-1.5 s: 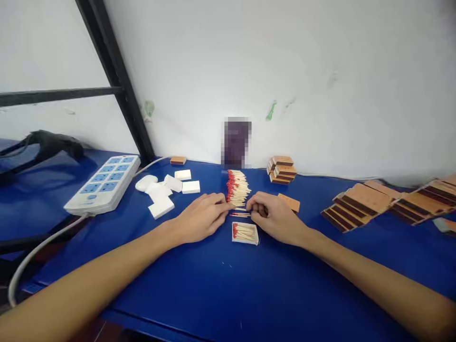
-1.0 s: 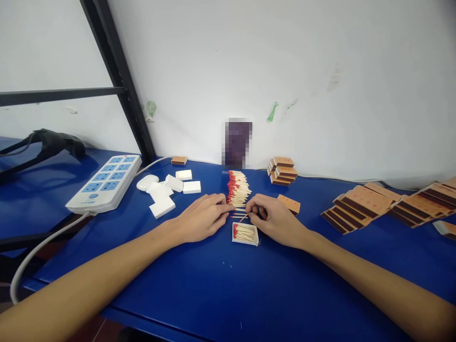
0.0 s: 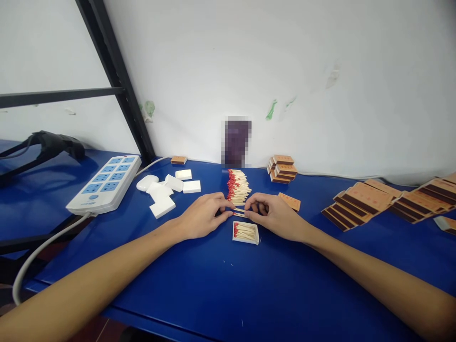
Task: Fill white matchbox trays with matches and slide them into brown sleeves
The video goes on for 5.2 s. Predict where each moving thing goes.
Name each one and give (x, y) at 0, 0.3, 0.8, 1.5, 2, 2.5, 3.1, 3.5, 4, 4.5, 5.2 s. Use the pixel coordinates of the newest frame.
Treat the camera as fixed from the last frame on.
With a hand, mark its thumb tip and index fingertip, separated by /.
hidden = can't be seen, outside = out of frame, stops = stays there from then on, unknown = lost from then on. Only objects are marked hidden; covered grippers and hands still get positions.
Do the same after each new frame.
small bunch of red-tipped matches: (239, 213) (239, 213) (240, 214) (240, 214) (240, 214) (240, 213) (241, 212) (241, 213) (244, 210) (248, 229) (245, 229)
left hand: (233, 212)/(237, 211) (232, 212)/(237, 214) (232, 215)/(231, 205) (230, 215)/(230, 203) (232, 216)/(232, 203) (232, 217)/(233, 207) (238, 215)/(232, 212) (235, 214)/(235, 211) (228, 213)/(236, 208) (241, 233)/(234, 235) (239, 231)/(232, 235)
right hand: (245, 213)/(246, 213) (245, 212)/(246, 213) (249, 206)/(239, 207) (248, 207)/(237, 204) (249, 207)/(239, 208) (249, 208)/(242, 209) (243, 214)/(242, 215) (246, 214)/(249, 220) (251, 212)/(254, 215) (254, 237)/(262, 245) (257, 234)/(260, 242)

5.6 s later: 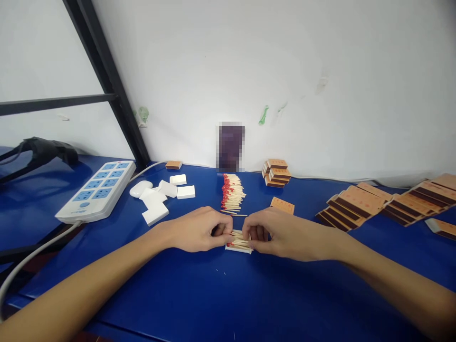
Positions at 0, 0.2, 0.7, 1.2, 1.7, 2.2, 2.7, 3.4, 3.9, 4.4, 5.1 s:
left hand: (231, 240)/(221, 242) (233, 239)/(219, 242) (233, 235)/(218, 235) (230, 235)/(228, 234) (217, 210)/(219, 211) (222, 213)/(221, 216) (220, 211)/(223, 212) (219, 214)/(230, 211) (221, 216)/(229, 217) (218, 209)/(226, 205) (219, 211)/(225, 210)
right hand: (253, 244)/(251, 248) (251, 246)/(250, 249) (241, 236)/(248, 240) (239, 236)/(243, 235) (245, 218)/(246, 221) (239, 217)/(241, 219) (239, 215)/(239, 217) (241, 219)/(241, 223) (242, 218)/(240, 220) (241, 217)/(237, 218) (241, 214)/(233, 213)

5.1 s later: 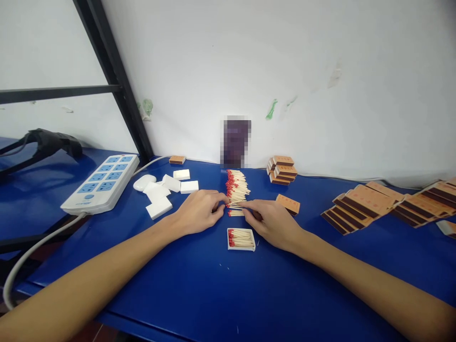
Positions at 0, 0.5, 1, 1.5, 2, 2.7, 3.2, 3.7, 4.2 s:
left hand: (222, 206)/(229, 205) (225, 206)/(228, 207) (226, 206)/(228, 206) (226, 206)/(229, 207) (225, 206)/(231, 205) (223, 207)/(232, 204) (230, 212)/(231, 211) (234, 217)/(230, 212) (233, 215)/(227, 213)

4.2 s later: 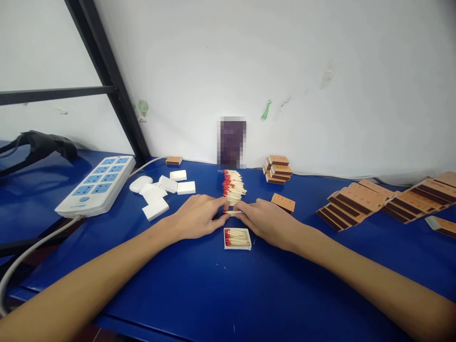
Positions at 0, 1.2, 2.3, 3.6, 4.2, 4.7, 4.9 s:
white matchbox tray: (237, 238) (237, 238) (237, 239) (246, 234) stops
small bunch of red-tipped matches: (232, 213) (234, 211) (238, 235) hidden hidden hidden hidden
left hand: (229, 215)/(224, 213) (229, 215)/(226, 207) (233, 252)/(221, 233) (240, 246)/(238, 229) (241, 245)/(238, 229) (241, 244)/(238, 229) (241, 244)/(239, 225)
right hand: (237, 214)/(239, 215) (236, 214)/(241, 210) (244, 230)/(244, 233) (247, 228)/(248, 232) (246, 225)/(245, 230) (245, 228)/(250, 231) (246, 231)/(251, 231)

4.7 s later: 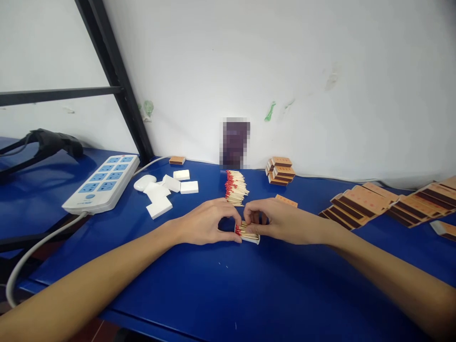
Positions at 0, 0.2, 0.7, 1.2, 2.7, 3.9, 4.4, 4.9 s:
a few red-tipped matches: hidden hidden hidden hidden (233, 209) (240, 225) (240, 226) hidden
left hand: (243, 243)/(241, 229) (243, 244)/(241, 226) (243, 245)/(244, 227) (242, 243)/(245, 228) (224, 208)/(226, 207) stops
right hand: (247, 228)/(252, 231) (249, 231)/(253, 231) (250, 231)/(255, 236) (249, 232)/(251, 231) (242, 209)/(239, 211) (252, 233)/(255, 237) (247, 230)/(253, 237) (245, 229)/(252, 237)

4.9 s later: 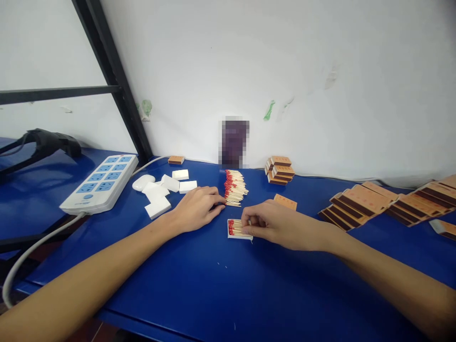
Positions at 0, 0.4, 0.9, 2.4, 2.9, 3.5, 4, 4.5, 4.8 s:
white matchbox tray: (240, 229) (240, 229) (239, 229) (239, 232) (239, 231) (237, 231) (237, 220) stops
brown matchbox sleeve: (286, 202) (286, 202) (286, 202) (286, 202) (286, 202) (286, 202) (271, 228) (257, 222) (248, 222)
a few red-tipped matches: (234, 204) (233, 206) (234, 212) (239, 225) hidden hidden hidden hidden hidden
left hand: (224, 205)/(226, 204) (227, 207)/(225, 206) (227, 209)/(223, 211) (234, 224)/(229, 227) (231, 214)/(232, 218) (233, 213)/(235, 219) (234, 229)/(227, 216) (236, 234)/(237, 216) (242, 238)/(226, 223)
right hand: (244, 229)/(251, 237) (243, 230)/(253, 239) (241, 213)/(241, 215) (248, 228)/(251, 236) (243, 223)/(247, 225) (247, 218)/(246, 217) (276, 234)/(267, 220) (258, 231)/(257, 223) (249, 232)/(247, 223)

